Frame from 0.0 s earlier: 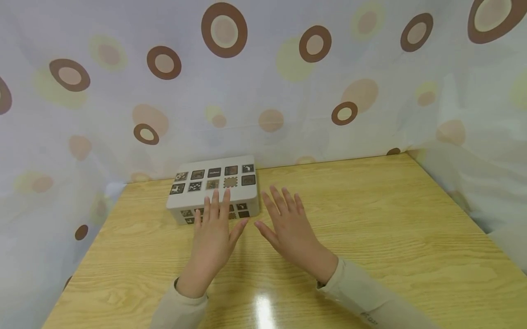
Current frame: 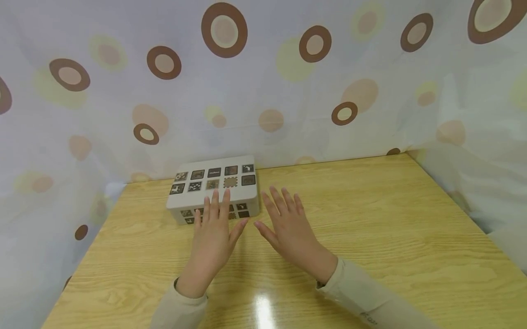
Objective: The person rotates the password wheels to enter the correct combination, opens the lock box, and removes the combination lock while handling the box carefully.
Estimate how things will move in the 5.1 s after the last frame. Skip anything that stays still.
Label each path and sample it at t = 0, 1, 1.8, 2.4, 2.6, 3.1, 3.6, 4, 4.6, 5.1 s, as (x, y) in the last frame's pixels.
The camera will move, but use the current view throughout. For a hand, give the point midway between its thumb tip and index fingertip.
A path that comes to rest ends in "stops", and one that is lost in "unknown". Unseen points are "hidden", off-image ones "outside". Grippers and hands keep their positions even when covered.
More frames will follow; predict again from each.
left hand: (244, 204) (237, 207) (229, 208) (224, 210) (221, 210) (218, 214) (217, 214) (216, 214) (215, 217) (215, 220)
right hand: (266, 206) (258, 208) (253, 207) (250, 208) (249, 209) (245, 211) (240, 214) (238, 215) (234, 217) (228, 219)

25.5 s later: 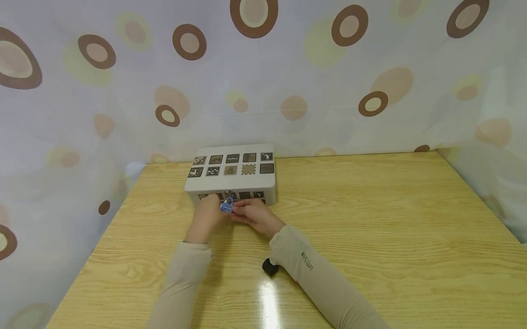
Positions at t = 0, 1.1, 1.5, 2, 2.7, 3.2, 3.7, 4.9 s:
small blue combination padlock: (226, 207) (228, 205) (227, 204) (228, 204) (226, 204) (227, 207) (227, 207) (258, 211)
left hand: (233, 208) (234, 209) (233, 209) (234, 210) (232, 209) (233, 210) (237, 210) (262, 206)
right hand: (240, 207) (240, 206) (240, 206) (240, 207) (237, 208) (239, 210) (240, 211) (271, 209)

